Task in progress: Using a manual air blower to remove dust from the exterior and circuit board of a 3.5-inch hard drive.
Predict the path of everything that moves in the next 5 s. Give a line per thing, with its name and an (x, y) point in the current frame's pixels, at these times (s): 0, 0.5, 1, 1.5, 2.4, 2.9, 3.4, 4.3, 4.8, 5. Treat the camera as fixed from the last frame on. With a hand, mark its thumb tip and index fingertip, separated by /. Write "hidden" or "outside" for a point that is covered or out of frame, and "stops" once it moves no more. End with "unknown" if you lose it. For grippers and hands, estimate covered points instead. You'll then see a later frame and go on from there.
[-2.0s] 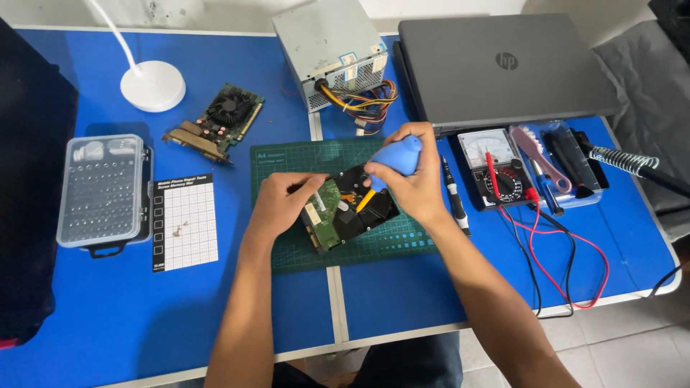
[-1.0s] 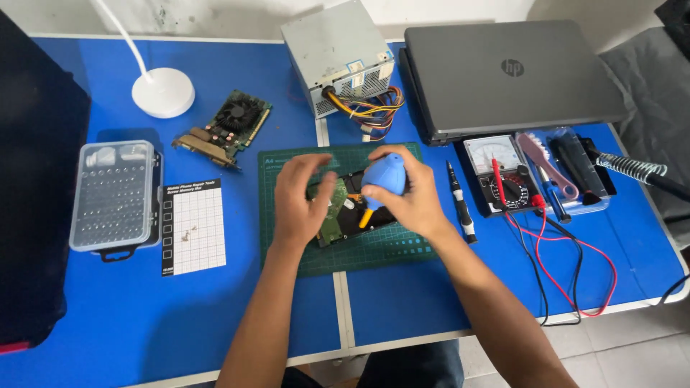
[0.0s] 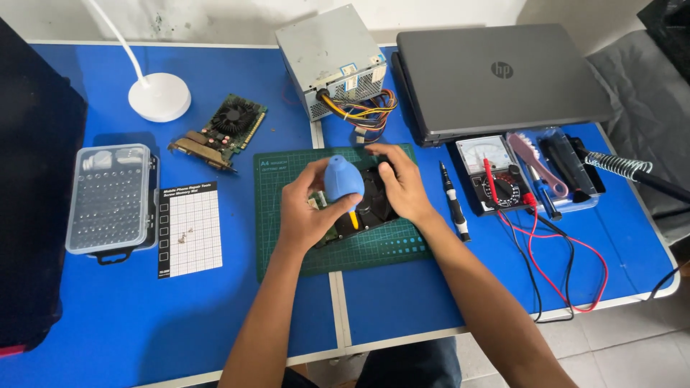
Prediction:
blue air blower with yellow nozzle: (344, 183) (340, 185) (335, 180) (319, 177) (338, 183) (336, 184) (347, 182) (368, 178) (361, 181) (355, 191)
left hand: (360, 199)/(337, 163) (353, 193)/(334, 168) (348, 184)/(328, 163) (329, 179)/(314, 163) (349, 187)/(331, 172) (350, 190)/(333, 170) (331, 191)/(338, 147) (297, 165)/(309, 158) (298, 173)/(305, 159) (298, 177)/(302, 159)
right hand: (382, 160)/(366, 145) (377, 160)/(363, 152) (375, 161)/(363, 152) (375, 161)/(362, 153) (374, 161)/(361, 154) (363, 175)/(358, 156) (343, 202)/(341, 169) (355, 189)/(359, 164) (339, 206)/(353, 161) (335, 204)/(343, 174)

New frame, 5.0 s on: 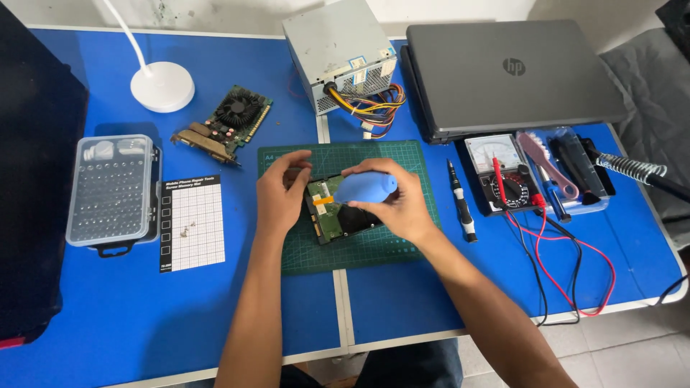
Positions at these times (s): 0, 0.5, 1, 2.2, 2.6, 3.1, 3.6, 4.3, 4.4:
blue air blower with yellow nozzle: (363, 189) (355, 194) (373, 186) (391, 176) (409, 158) (408, 156) (405, 157) (368, 201) (369, 201)
left hand: (303, 172)/(308, 154) (311, 173)/(309, 154) (328, 180)/(321, 157) (333, 177)/(330, 162) (333, 177)/(330, 163) (334, 178)/(332, 164) (328, 174)/(333, 166) (310, 166)/(327, 158) (311, 167)/(327, 159)
right hand: (342, 202)/(352, 171) (332, 213)/(347, 174) (353, 205)/(359, 170) (372, 181)/(377, 167) (387, 162)/(395, 150) (390, 155)/(399, 146) (386, 162)/(395, 145) (347, 210)/(358, 184) (348, 211)/(356, 181)

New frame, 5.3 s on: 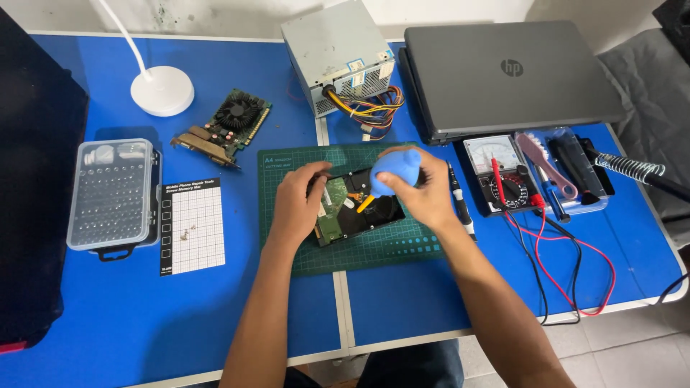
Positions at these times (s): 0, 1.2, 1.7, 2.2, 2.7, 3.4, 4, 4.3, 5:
blue air blower with yellow nozzle: (394, 172) (422, 168) (409, 172) (417, 165) (428, 155) (415, 159) (412, 160) (421, 159) (389, 182)
left hand: (321, 176)/(330, 164) (340, 185)/(336, 167) (339, 184)/(335, 167) (337, 182)/(334, 166) (338, 183)/(335, 169) (337, 180)/(335, 167) (336, 181)/(335, 167) (330, 176)/(334, 165) (318, 178)/(337, 165)
right hand: (376, 173)/(381, 164) (401, 168)/(405, 159) (382, 185)/(388, 165) (394, 168)/(401, 160) (406, 166)/(419, 135) (393, 162)/(406, 141) (392, 159)/(404, 145) (405, 151)/(410, 146) (361, 197)/(369, 166)

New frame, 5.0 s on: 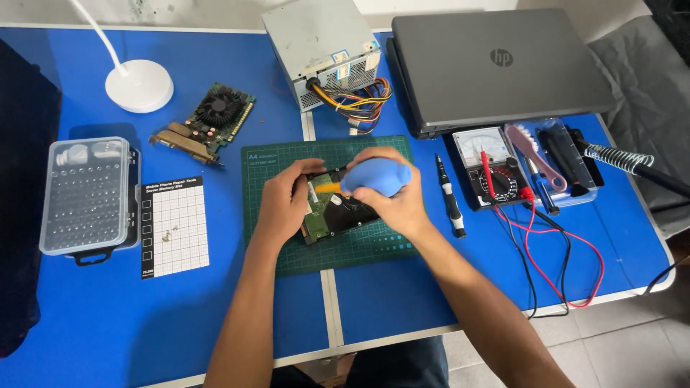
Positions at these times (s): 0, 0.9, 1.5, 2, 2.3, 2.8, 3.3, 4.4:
blue air blower with yellow nozzle: (374, 178) (369, 191) (372, 186) (386, 173) (370, 185) (372, 194) (383, 178) (390, 159)
right hand: (344, 195)/(354, 161) (342, 207)/(345, 180) (347, 193)/(350, 170) (365, 161)/(371, 153) (339, 190)/(353, 168) (350, 207)/(350, 176) (357, 174)/(365, 169) (370, 155)/(373, 142)

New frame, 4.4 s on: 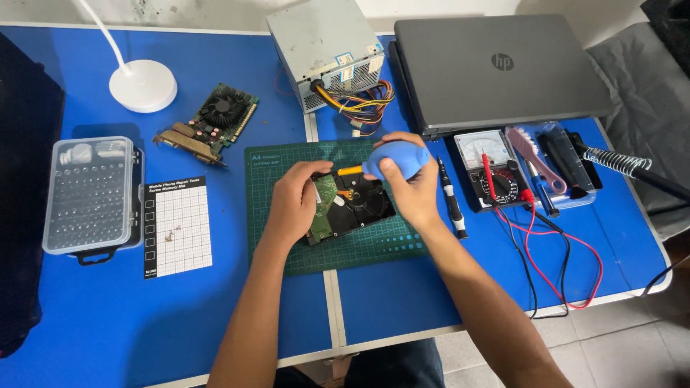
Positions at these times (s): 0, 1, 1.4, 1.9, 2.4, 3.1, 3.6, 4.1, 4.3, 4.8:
blue air blower with yellow nozzle: (395, 161) (411, 160) (414, 164) (425, 115) (418, 112) (400, 148) (409, 148) (417, 124) (410, 104) (398, 162)
black hard drive with green circuit board: (345, 204) (342, 185) (336, 166) (325, 180) (321, 179) (333, 182) (331, 180) (315, 179) (313, 173) (309, 194)
left hand: (305, 178)/(331, 162) (332, 224)/(319, 153) (348, 196)/(302, 143) (366, 214)/(300, 136) (361, 213)/(301, 135) (375, 218)/(321, 138) (374, 217)/(321, 136) (340, 207)/(311, 137) (318, 184)/(305, 141) (289, 182)/(274, 148)
right hand: (376, 157)/(378, 144) (399, 149)/(391, 158) (405, 154)/(398, 143) (396, 121)/(414, 88) (481, 72)/(427, 75) (447, 120)/(395, 128) (466, 107)/(401, 126) (469, 106)/(425, 95) (462, 94)/(422, 74) (375, 171)/(402, 135)

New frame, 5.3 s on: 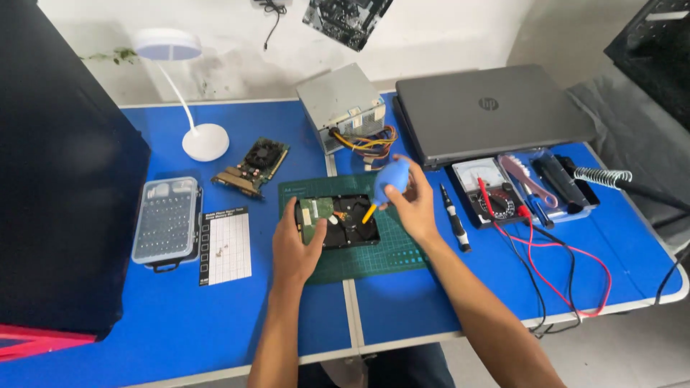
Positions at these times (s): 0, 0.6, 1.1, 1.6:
blue air blower with yellow nozzle: (390, 181) (379, 188) (340, 199) (350, 193)
left hand: (322, 220)/(294, 198) (330, 226)/(301, 211) (358, 202)/(347, 181) (360, 194)/(356, 179)
right hand: (385, 185)/(396, 155) (369, 203)/(390, 165) (343, 236)/(374, 185) (383, 185)/(383, 162)

